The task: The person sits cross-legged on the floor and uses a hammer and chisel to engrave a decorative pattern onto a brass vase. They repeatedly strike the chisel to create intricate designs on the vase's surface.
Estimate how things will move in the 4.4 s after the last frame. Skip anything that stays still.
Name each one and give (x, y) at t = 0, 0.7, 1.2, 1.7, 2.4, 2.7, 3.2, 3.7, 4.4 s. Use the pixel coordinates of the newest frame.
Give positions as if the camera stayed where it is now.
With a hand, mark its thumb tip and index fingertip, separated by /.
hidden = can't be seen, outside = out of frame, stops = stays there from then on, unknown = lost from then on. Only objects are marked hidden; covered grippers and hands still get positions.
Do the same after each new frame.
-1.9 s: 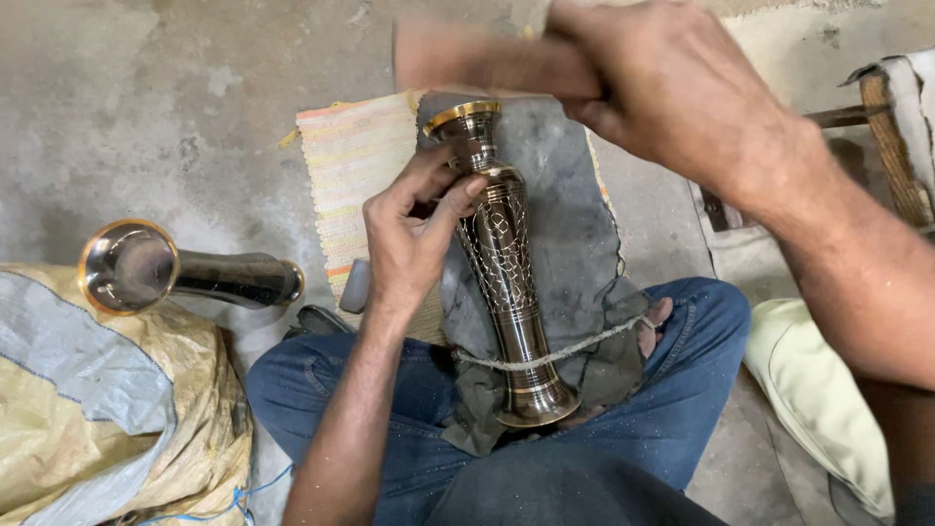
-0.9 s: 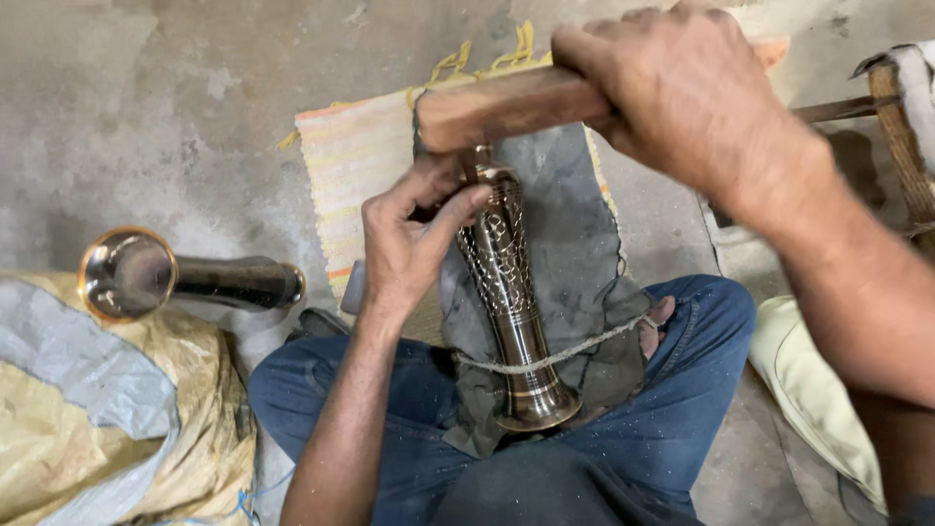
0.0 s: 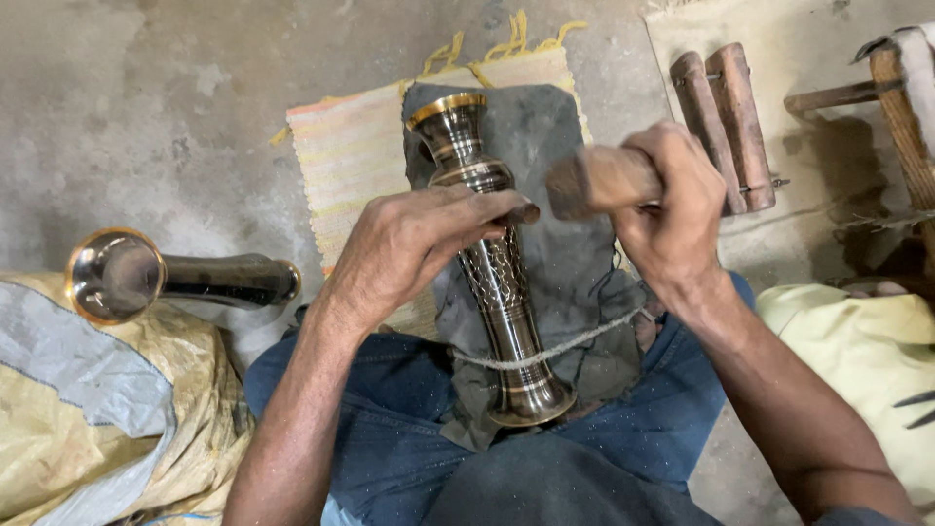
wooden striking stick: (625, 178) (504, 128) (579, 79) (564, 56) (529, 102) (547, 88) (608, 80) (603, 74) (616, 203)
small metal chisel: (505, 218) (412, 182) (463, 157) (447, 170) (438, 211) (447, 199) (455, 188) (490, 149) (556, 191)
left hand: (486, 241)/(502, 204) (429, 190)/(408, 160) (477, 174)/(456, 128) (467, 175)/(439, 136) (451, 200)/(438, 218) (458, 197)/(431, 202) (472, 187)/(446, 195) (502, 174)/(482, 128) (543, 214)/(558, 181)
right hand: (614, 174)/(624, 155) (482, 191)/(489, 84) (563, 101)/(571, 47) (556, 62)/(560, 31) (515, 95)/(500, 74) (538, 77)/(541, 43) (566, 63)/(563, 30) (609, 101)/(618, 58) (601, 200)/(619, 192)

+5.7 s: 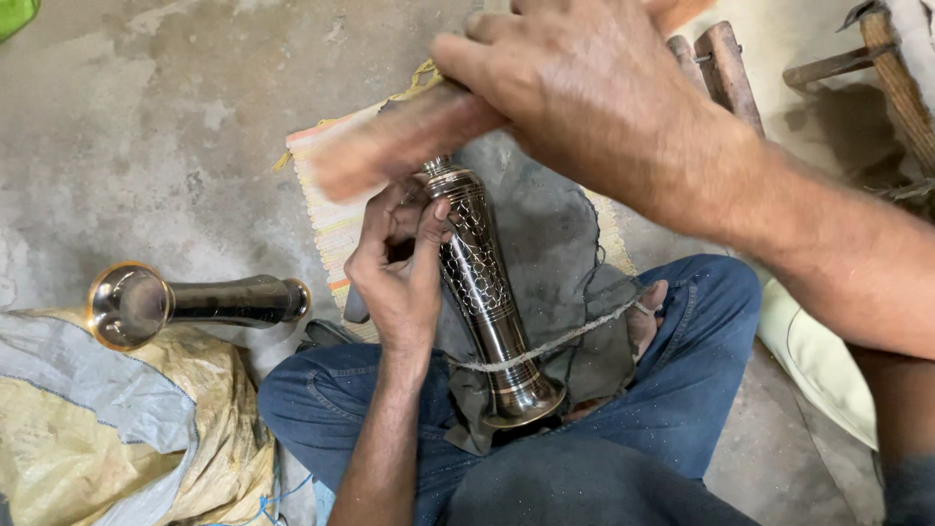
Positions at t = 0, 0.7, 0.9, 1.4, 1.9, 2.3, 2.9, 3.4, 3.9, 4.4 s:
wooden striking stick: (504, 91) (475, 123) (452, 115) (438, 115) (464, 105) (519, 93) (603, 171) (642, 215) (583, 140) (502, 103)
small metal chisel: (427, 207) (417, 223) (387, 229) (410, 225) (419, 228) (441, 199) (521, 193) (539, 233) (431, 214) (421, 221)
left hand: (441, 207)/(408, 179) (431, 215)/(411, 227) (401, 226)/(378, 223) (425, 226)/(400, 222) (437, 229)/(408, 223) (455, 212)/(426, 180) (512, 221)/(515, 182) (519, 255)/(547, 226) (447, 221)/(423, 197) (440, 224)/(414, 199)
right hand: (485, 95)/(475, 63) (463, 113)/(441, 92) (442, 161)/(437, 78) (430, 151)/(417, 77) (476, 103)/(454, 65) (536, 106)/(526, 72) (599, 195)/(612, 174) (622, 208)/(640, 196) (574, 145)/(577, 112) (469, 93)/(447, 71)

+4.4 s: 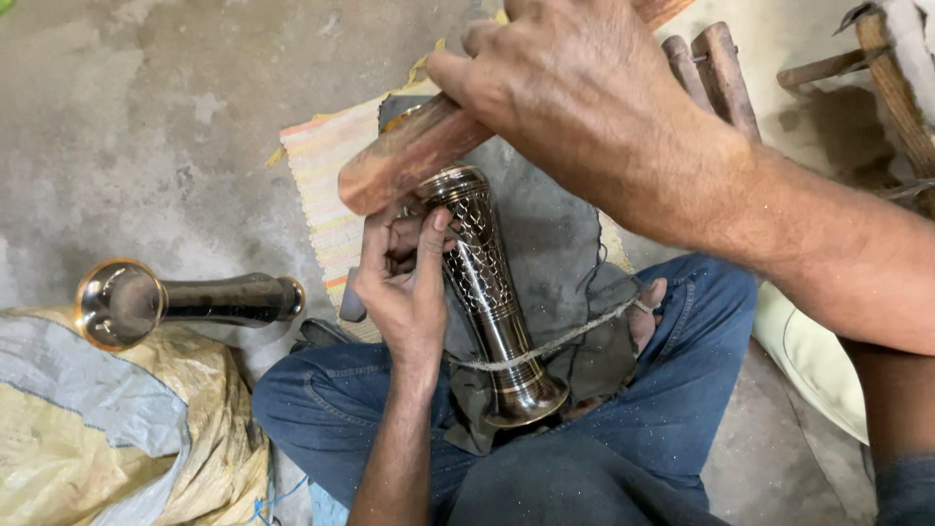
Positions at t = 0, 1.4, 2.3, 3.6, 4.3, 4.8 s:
wooden striking stick: (504, 96) (613, 181) (619, 147) (588, 146) (642, 202) (630, 211)
small metal chisel: (419, 218) (508, 215) (481, 194) (475, 205) (519, 237) (516, 206)
left hand: (438, 221)/(412, 195) (503, 243)/(513, 201) (479, 226)/(474, 181) (489, 225)/(470, 189) (499, 262)/(518, 228) (512, 235)/(523, 197)
right hand: (471, 86)/(450, 63) (613, 194)/(619, 154) (604, 159)/(633, 153) (588, 145)/(591, 118) (625, 218)/(634, 191) (607, 208)/(630, 199)

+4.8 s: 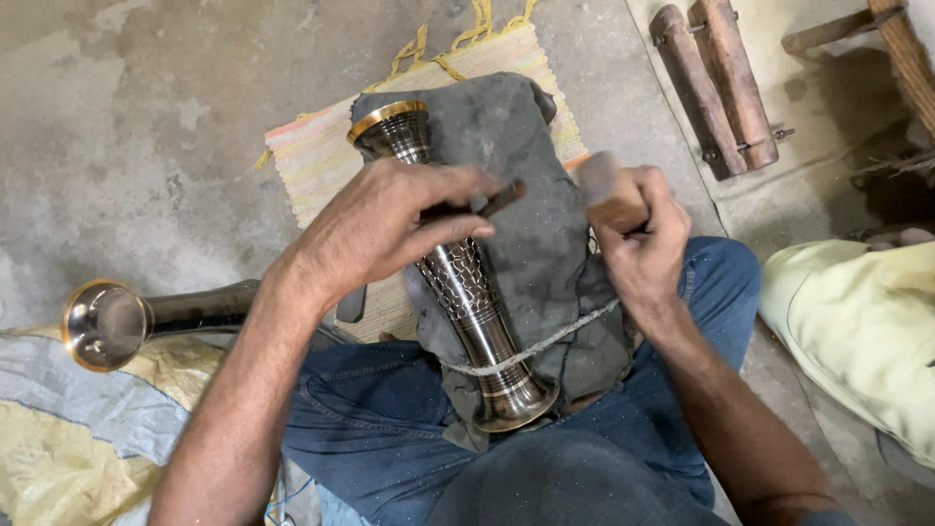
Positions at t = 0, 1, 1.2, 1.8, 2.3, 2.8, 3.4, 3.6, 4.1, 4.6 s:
wooden striking stick: (617, 202) (592, 143) (585, 129) (492, 98) (458, 122) (502, 102) (574, 117) (613, 126) (605, 184) (621, 162)
small metal chisel: (489, 206) (468, 197) (463, 182) (396, 216) (407, 224) (423, 213) (477, 175) (501, 191) (503, 186) (511, 190)
left hand: (485, 236)/(497, 195) (470, 224)/(464, 173) (463, 222)/(449, 171) (413, 217)/(386, 213) (428, 221)/(400, 227) (440, 217)/(409, 199) (483, 210)/(468, 163) (496, 222)/(494, 176) (503, 215)/(506, 168) (505, 222)/(514, 178)
right hand: (592, 199)/(616, 189) (578, 158)/(595, 137) (581, 151)/(590, 131) (484, 113)/(479, 75) (461, 117)/(445, 80) (525, 111)/(511, 74) (579, 153)/(584, 126) (590, 166)/(591, 154) (590, 201)/(601, 166) (597, 190)/(609, 175)

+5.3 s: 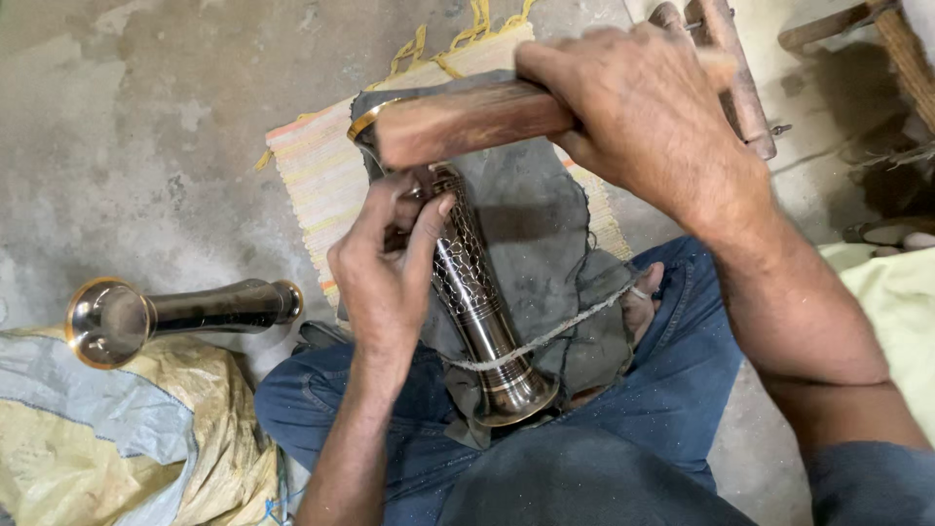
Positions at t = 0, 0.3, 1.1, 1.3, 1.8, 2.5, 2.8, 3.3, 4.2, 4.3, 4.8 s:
wooden striking stick: (548, 107) (508, 92) (511, 102) (543, 90) (575, 126) (540, 117) (434, 150) (562, 104) (582, 133) (563, 84) (477, 77)
small metal chisel: (431, 193) (409, 208) (423, 201) (441, 181) (480, 171) (439, 175) (331, 240) (439, 190) (443, 187) (432, 175) (393, 207)
left hand: (444, 205)/(420, 176) (429, 204)/(402, 209) (442, 206)/(412, 193) (452, 198)/(424, 172) (488, 198)/(463, 169) (456, 196)/(433, 158) (343, 235)/(329, 215) (449, 216)/(440, 171) (449, 210)/(436, 163) (438, 208)/(420, 161) (404, 208)/(386, 186)
right hand: (553, 115)/(546, 72) (515, 107)/(496, 60) (532, 107)/(532, 78) (565, 112)/(559, 72) (571, 147)/(580, 105) (517, 179)/(532, 121) (408, 228)/(415, 94) (544, 155)/(577, 107) (593, 132)/(608, 125) (569, 102)/(587, 80) (481, 84)/(449, 62)

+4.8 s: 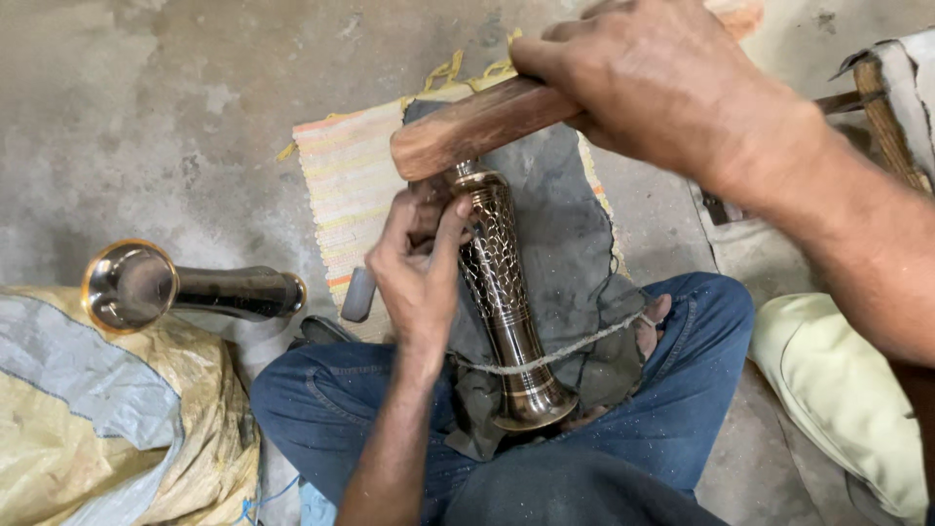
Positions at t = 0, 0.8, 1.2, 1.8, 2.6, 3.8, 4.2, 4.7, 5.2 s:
wooden striking stick: (570, 91) (482, 100) (527, 78) (606, 76) (593, 169) (625, 164) (600, 117) (502, 56) (445, 128)
small metal chisel: (450, 203) (441, 216) (449, 195) (469, 182) (506, 171) (517, 183) (480, 175) (430, 187) (431, 217)
left hand: (463, 205)/(444, 182) (458, 211)/(439, 227) (470, 207)/(450, 200) (485, 195)/(465, 173) (512, 195)/(504, 152) (514, 205)/(514, 163) (491, 196)/(481, 156) (448, 192)/(425, 168) (440, 204)/(417, 216)
right hand: (570, 97)/(549, 72) (476, 95)/(473, 69) (523, 98)/(530, 53) (592, 64)/(599, 51) (598, 203)/(607, 163) (631, 161)/(643, 154) (621, 128)/(632, 101) (511, 77)/(480, 36) (499, 89)/(465, 74)

